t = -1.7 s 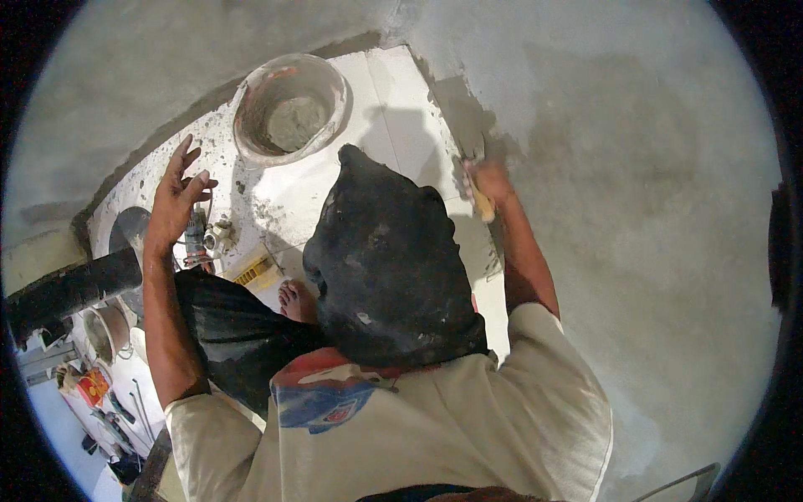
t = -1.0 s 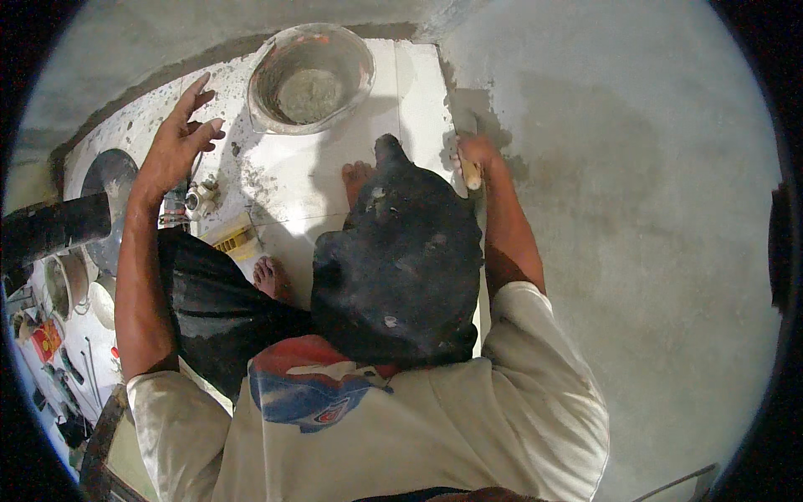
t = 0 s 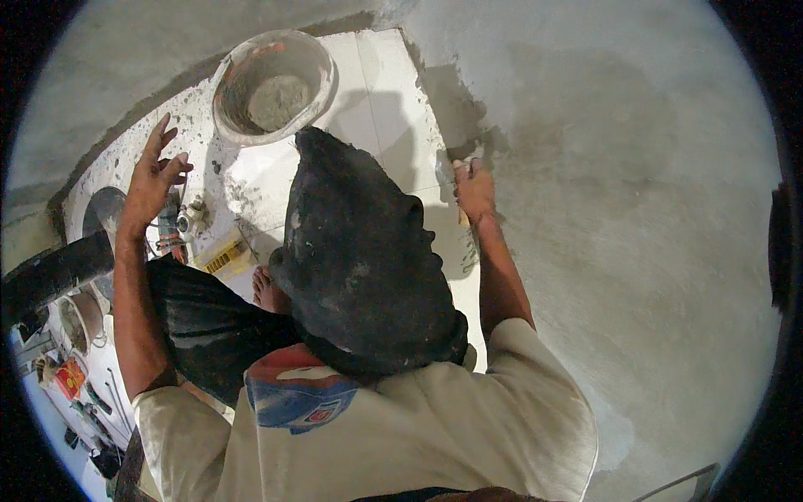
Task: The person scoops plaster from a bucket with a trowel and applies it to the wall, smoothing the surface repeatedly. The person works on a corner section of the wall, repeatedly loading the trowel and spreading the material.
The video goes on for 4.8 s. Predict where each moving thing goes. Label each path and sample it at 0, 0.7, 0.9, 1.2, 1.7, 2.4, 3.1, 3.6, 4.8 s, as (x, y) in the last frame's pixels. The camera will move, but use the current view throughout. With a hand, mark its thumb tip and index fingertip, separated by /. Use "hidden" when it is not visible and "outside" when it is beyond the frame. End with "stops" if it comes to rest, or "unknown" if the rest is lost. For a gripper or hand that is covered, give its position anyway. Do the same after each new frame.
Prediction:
wooden-handled plastering trowel: (468, 156) (453, 121) (475, 104) (355, 84) (316, 91) (370, 83) (443, 109) (437, 93) (446, 85)
plaster-coated bucket: (274, 88) (274, 88) (274, 88) (287, 88) (311, 89) (284, 90) (285, 91) (290, 88) (292, 85)
left hand: (184, 152)/(172, 114) (194, 151)/(183, 123) (216, 113)/(208, 107) (233, 81)/(241, 73) (273, 69)/(278, 59) (222, 93)/(227, 84) (220, 95)/(230, 94) (225, 92)/(233, 90) (227, 90)/(233, 89)
right hand: (458, 165)/(465, 173) (439, 135)/(447, 140) (456, 128)/(464, 136) (396, 108)/(400, 93) (347, 114)/(350, 113) (378, 121)/(387, 116) (431, 130)/(431, 132) (422, 115)/(426, 121) (437, 105)/(438, 112)

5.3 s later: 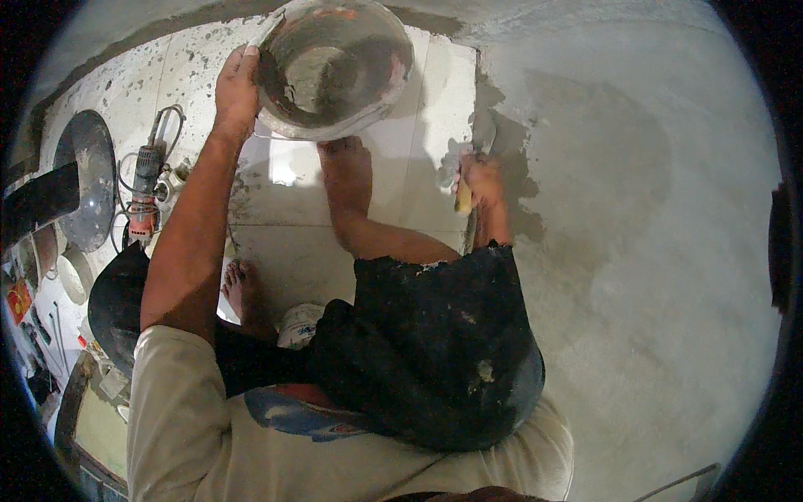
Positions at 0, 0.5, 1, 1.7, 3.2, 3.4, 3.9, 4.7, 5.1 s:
wooden-handled plastering trowel: (483, 141) (483, 139) (480, 151) (484, 123) (416, 104) (474, 145) (492, 177) (489, 138) (487, 152)
plaster-coated bucket: (334, 70) (334, 69) (340, 70) (328, 66) (359, 85) (348, 75) (350, 75) (348, 75) (356, 77)
left hand: (253, 48)/(265, 46) (257, 46)/(268, 43) (259, 45)/(270, 41) (249, 48)/(262, 45) (286, 53)/(290, 46) (271, 54)/(282, 53) (271, 52)/(279, 51) (269, 52)/(277, 52) (274, 52)/(284, 51)
right hand: (460, 157)/(458, 164) (461, 154)/(462, 161) (452, 165)/(457, 171) (463, 139)/(462, 146) (411, 150)/(419, 146) (448, 169)/(456, 171) (466, 192)/(464, 200) (465, 154)/(466, 162) (465, 171)/(467, 179)

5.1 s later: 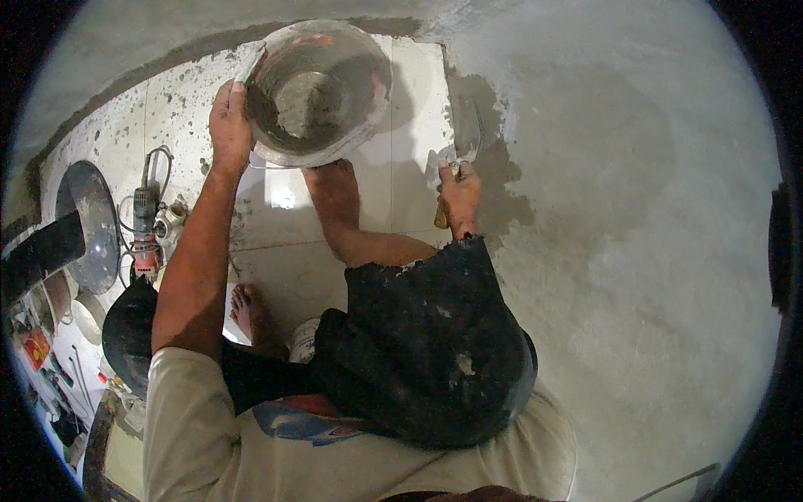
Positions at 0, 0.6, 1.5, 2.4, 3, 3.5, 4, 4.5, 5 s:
wooden-handled plastering trowel: (463, 143) (481, 155) (482, 224) (441, 144) (477, 168) (478, 184) (467, 189) (446, 149) (329, 111)
left hand: (236, 86)/(247, 83) (239, 85)/(245, 79) (242, 82)/(252, 76) (237, 84)/(249, 85) (231, 78)/(243, 84) (128, 130)/(138, 121) (149, 166)/(154, 160) (220, 129)/(203, 105) (271, 147)/(259, 113)
right hand: (444, 166)/(447, 173) (462, 174)/(466, 184) (473, 244)/(474, 252) (423, 160)/(434, 164) (455, 180)/(463, 187) (461, 196)/(465, 201) (451, 203)/(457, 207) (452, 207)/(463, 198) (362, 112)/(365, 111)

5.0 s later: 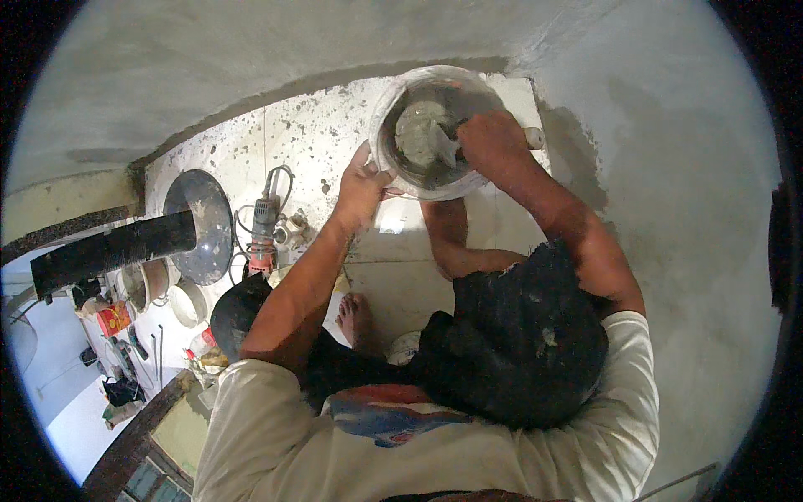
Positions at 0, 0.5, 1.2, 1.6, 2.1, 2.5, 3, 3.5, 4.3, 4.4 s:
wooden-handled plastering trowel: (443, 142) (440, 129) (545, 135) (557, 134) (554, 125) (551, 161) (557, 134) (561, 138) (561, 154) (557, 140)
plaster-coated bucket: (437, 133) (448, 135) (414, 120) (405, 124) stops
left hand: (392, 171)/(380, 141) (408, 176)/(396, 141) (354, 176)/(341, 155) (347, 200)/(352, 180) (343, 168)/(347, 152) (335, 168)/(341, 150) (335, 159)/(337, 141) (342, 152)/(345, 132) (331, 152)/(334, 131) (331, 151)/(334, 130)
right hand: (471, 143)/(474, 142) (470, 167)/(473, 163) (526, 157)/(531, 161) (541, 152)/(540, 160) (540, 146)/(538, 151) (538, 183)/(540, 189) (540, 156)/(541, 168) (550, 156)/(549, 166) (550, 174)/(552, 177) (546, 165)/(548, 168)

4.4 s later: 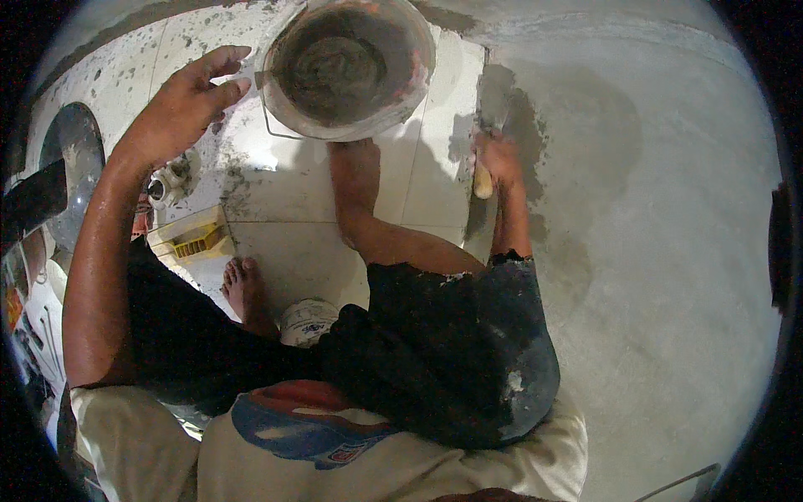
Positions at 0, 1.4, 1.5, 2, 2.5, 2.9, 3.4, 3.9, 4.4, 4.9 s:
wooden-handled plastering trowel: (493, 118) (488, 103) (504, 116) (506, 125) (363, 76) (335, 80) (427, 66) (484, 84) (498, 102) (489, 91)
left hand: (240, 84)/(248, 56) (233, 86)/(234, 56) (241, 83)/(244, 52) (253, 95)/(243, 56) (269, 99)/(261, 65) (272, 99)/(258, 63) (265, 98)/(257, 66) (266, 98)/(252, 66) (270, 94)/(258, 64) (262, 97)/(252, 66)
right hand: (473, 139)/(473, 142) (466, 115)/(466, 126) (483, 132)/(480, 145) (489, 143)/(486, 152) (421, 93)/(422, 87) (373, 98)/(376, 97) (427, 107)/(440, 100) (455, 104)/(463, 105) (482, 117)/(476, 121) (470, 103)/(465, 112)

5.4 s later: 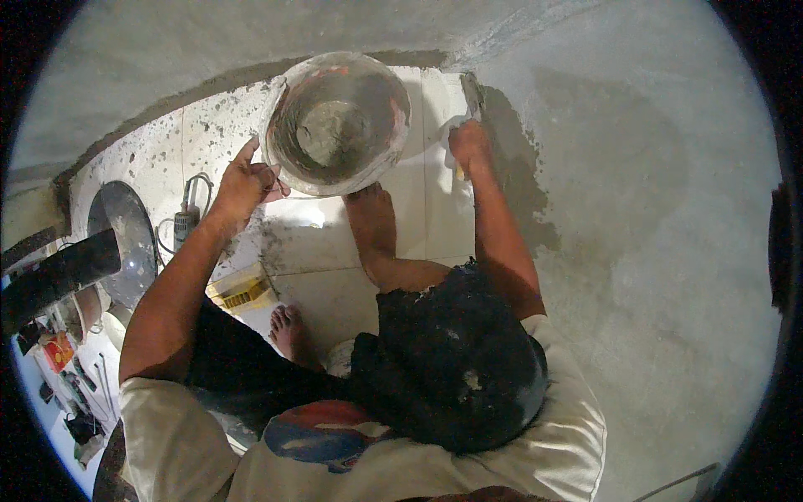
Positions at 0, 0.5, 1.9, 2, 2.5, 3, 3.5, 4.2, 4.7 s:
wooden-handled plastering trowel: (473, 107) (489, 108) (348, 130) (349, 129) (467, 119) (478, 108) (480, 108) (490, 109) (489, 104)
plaster-coated bucket: (336, 124) (333, 124) (356, 129) (358, 129) (338, 124) stops
left hand: (276, 166)/(261, 142) (273, 170)/(260, 139) (296, 178)/(282, 138) (298, 175)/(283, 136) (278, 167)/(267, 143) stops
right hand: (453, 129)/(465, 132) (481, 139)/(491, 134) (377, 154)/(377, 143) (377, 155)/(379, 138) (453, 149)/(463, 148) (458, 135)/(467, 133) (459, 121)/(468, 128) (472, 124)/(477, 133) (470, 119)/(467, 129)

